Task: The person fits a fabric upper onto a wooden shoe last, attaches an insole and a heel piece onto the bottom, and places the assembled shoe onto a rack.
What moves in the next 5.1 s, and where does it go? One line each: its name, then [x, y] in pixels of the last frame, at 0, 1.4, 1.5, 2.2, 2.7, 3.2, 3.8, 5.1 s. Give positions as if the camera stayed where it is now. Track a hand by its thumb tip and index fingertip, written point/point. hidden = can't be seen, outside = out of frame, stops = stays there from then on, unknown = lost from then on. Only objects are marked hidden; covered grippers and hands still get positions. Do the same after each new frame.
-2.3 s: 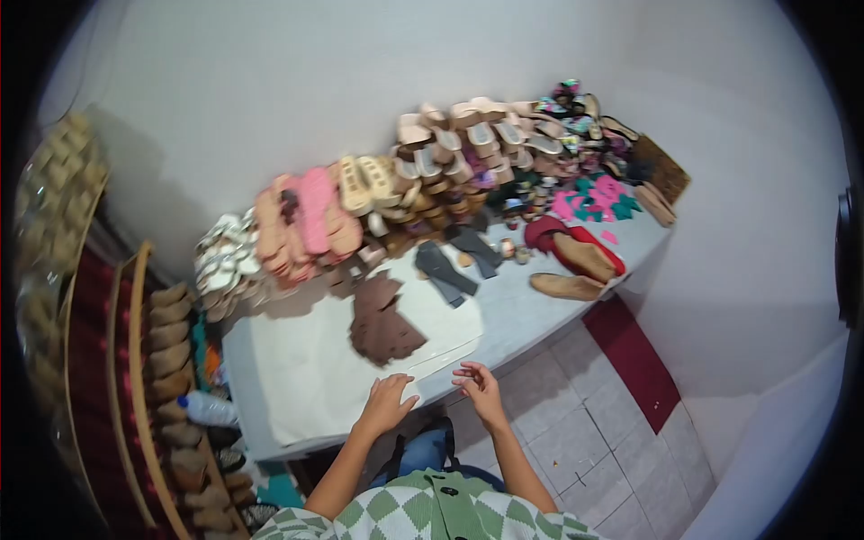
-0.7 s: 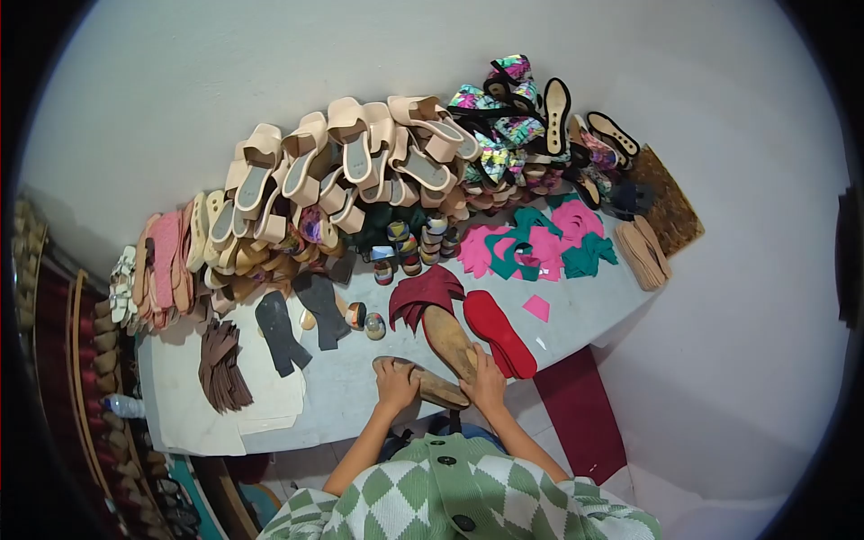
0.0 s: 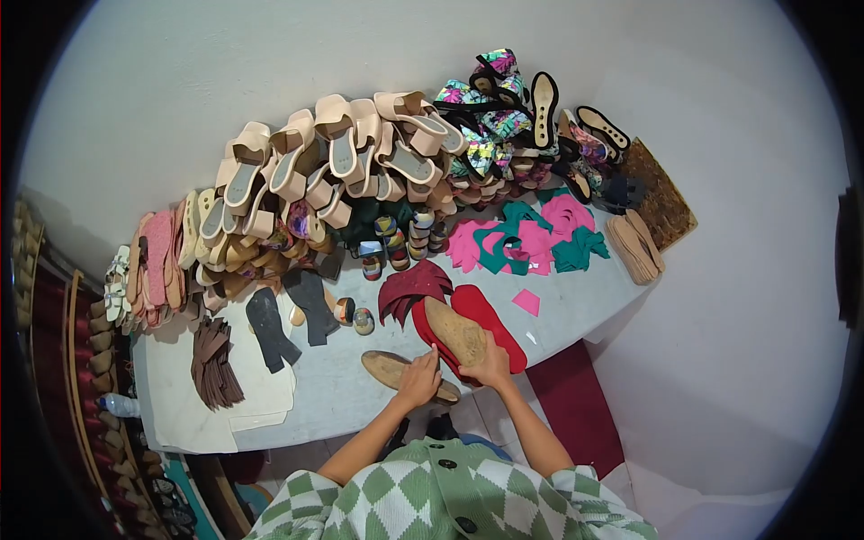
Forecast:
wooden shoe last: [458, 335] [477, 334] [472, 342] [378, 358] [349, 385] [354, 383] [341, 390] [337, 396]
red insole with grey underside: [431, 337] [443, 346] [441, 346] [361, 349] [327, 396] [319, 395] [316, 402] [306, 404]
left hand: [441, 374]/[435, 346] [438, 372]/[436, 353] [437, 362]/[434, 347] [351, 356]/[361, 352] [319, 388]/[327, 385] [320, 383]/[312, 376] [326, 398]/[306, 380] [324, 401]/[310, 385]
right hand: [461, 369]/[482, 331] [485, 368]/[497, 335] [476, 377]/[493, 343] [394, 400]/[406, 356] [360, 416]/[367, 380] [363, 417]/[374, 384] [359, 424]/[356, 387] [360, 416]/[351, 387]

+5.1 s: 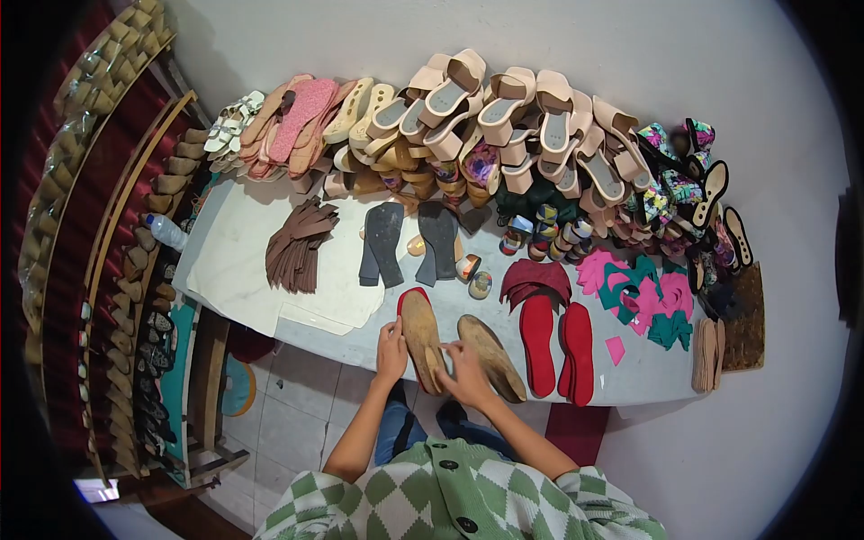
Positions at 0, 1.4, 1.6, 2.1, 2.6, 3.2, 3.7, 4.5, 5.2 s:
darker wooden shoe last: [491, 358] [576, 348] stops
red insole with grey underside: [409, 337] [434, 354] [426, 350] [407, 339] [400, 324] [373, 327] stops
maroon fabric upper: [536, 279] [536, 279] [536, 279] [536, 279] [531, 278] [470, 287] [418, 319] stops
left hand: [402, 338]/[398, 316] [437, 358]/[405, 335] [437, 356]/[405, 335] [431, 359]/[403, 333] [433, 360]/[405, 333] [393, 323]/[392, 310] [389, 326]/[387, 323] [400, 328]/[392, 326] [397, 330]/[390, 329]
right hand: [440, 372]/[448, 341] [574, 357]/[590, 335] [540, 334]/[547, 319] [443, 345]/[440, 334] [545, 285]/[561, 268] [483, 305]/[489, 272] [441, 316]/[443, 305] stops

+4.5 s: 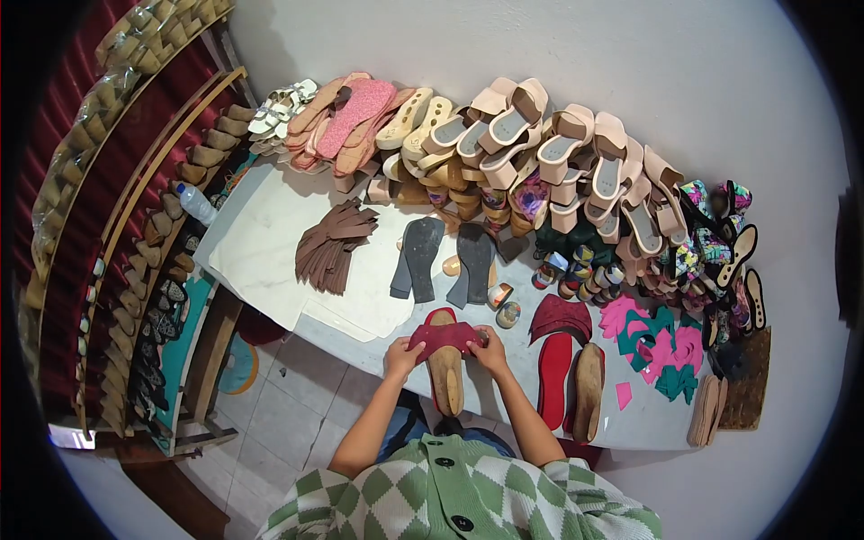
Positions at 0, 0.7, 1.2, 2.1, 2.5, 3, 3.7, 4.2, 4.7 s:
red insole with grey underside: [433, 364] [433, 364] [433, 364] [433, 364] [433, 364] [433, 364] [433, 364] [433, 364] [440, 315]

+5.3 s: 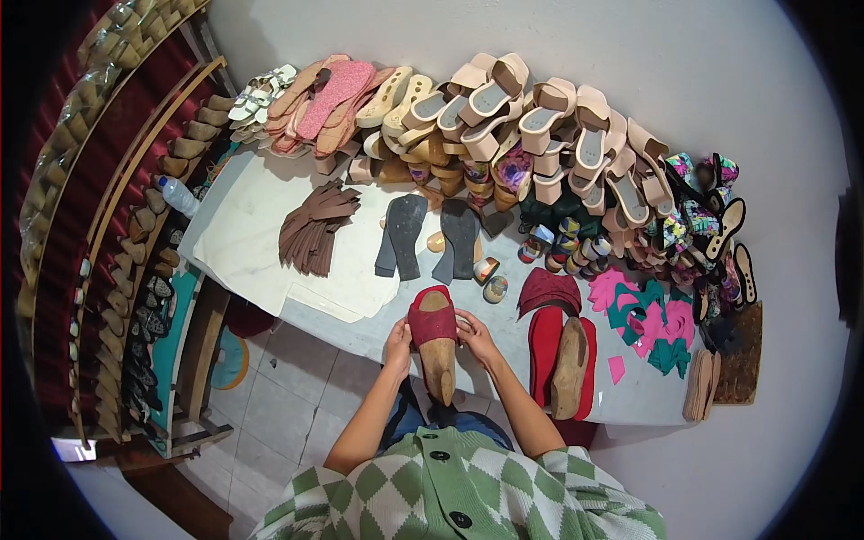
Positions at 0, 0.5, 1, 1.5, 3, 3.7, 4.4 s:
red insole with grey underside: [428, 289] [431, 289] [435, 290] [426, 364] [413, 293] [415, 296] [421, 292]
left hand: [409, 324]/[412, 316] [410, 320]/[413, 318] [431, 322]/[423, 320] [430, 324]/[407, 312] [430, 323]/[404, 309] [403, 316]/[406, 307] [411, 315]/[408, 307]
right hand: [454, 330]/[451, 310] [455, 333]/[455, 311] [454, 329]/[454, 311] [455, 330]/[457, 311] [441, 325]/[433, 312] [438, 316]/[434, 304] [441, 313]/[436, 302]

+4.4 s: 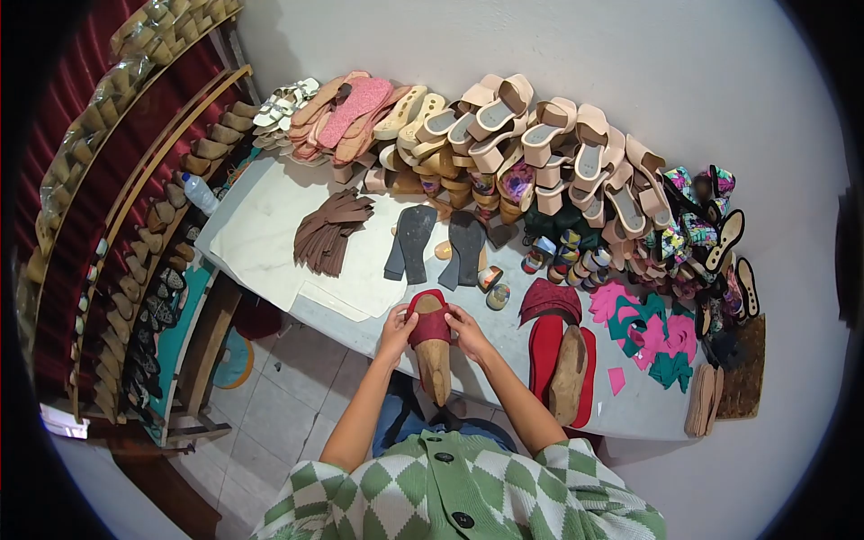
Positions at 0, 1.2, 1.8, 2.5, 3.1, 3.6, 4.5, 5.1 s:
wooden shoe last: [432, 351] [445, 335] [444, 334] [446, 326] [447, 332] [444, 331] [443, 333] [427, 333]
red insole with grey underside: [427, 293] [445, 278] [431, 345] [444, 279] [447, 280] [450, 280] [448, 282] [442, 346]
maroon fabric upper: [429, 327] [444, 307] [444, 305] [444, 301] [446, 303] [446, 303] [445, 304] [434, 303]
left hand: [416, 313]/[414, 307] [436, 311]/[430, 305] [436, 320]/[424, 309] [437, 325]/[426, 313] [442, 330]/[426, 318] [450, 346]/[428, 322] [447, 336]/[425, 316] [421, 340]/[416, 315]
right hand: [444, 313]/[440, 304] [458, 307]/[458, 311] [456, 314]/[463, 308] [466, 324]/[464, 314] [467, 333]/[463, 320] [450, 355]/[455, 336] [458, 328]/[454, 323] [447, 330]/[444, 319]

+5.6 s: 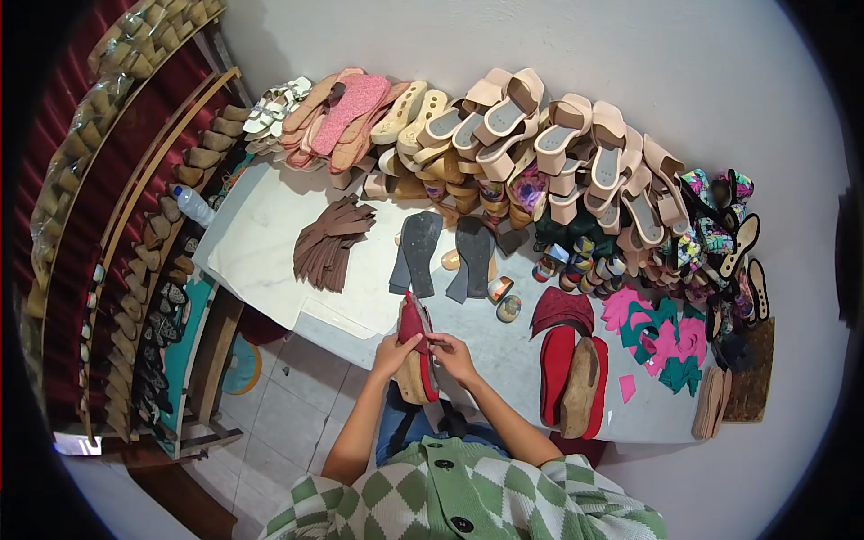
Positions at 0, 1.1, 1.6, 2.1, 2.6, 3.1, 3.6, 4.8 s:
wooden shoe last: [409, 358] hidden hidden hidden [452, 364] hidden hidden hidden
red insole with grey underside: [425, 352] [452, 342] [451, 348] [451, 350] [452, 353] [455, 351] [453, 349] [463, 358]
maroon fabric upper: [410, 324] [432, 317] [466, 331] [462, 323] [466, 327] [472, 327] [468, 322] [446, 333]
left hand: [418, 341]/[412, 336] [435, 322]/[434, 306] [430, 322]/[437, 314] [434, 325]/[435, 319] [428, 320]/[438, 324] [427, 327]/[437, 322] [434, 331]/[432, 320] [451, 344]/[447, 327]
right hand: [430, 348]/[425, 334] [469, 341]/[472, 329] [476, 316]/[469, 319] [467, 313]/[469, 317] [471, 318]/[467, 327] [484, 327]/[469, 324] [480, 328]/[469, 323] [483, 326]/[478, 326]

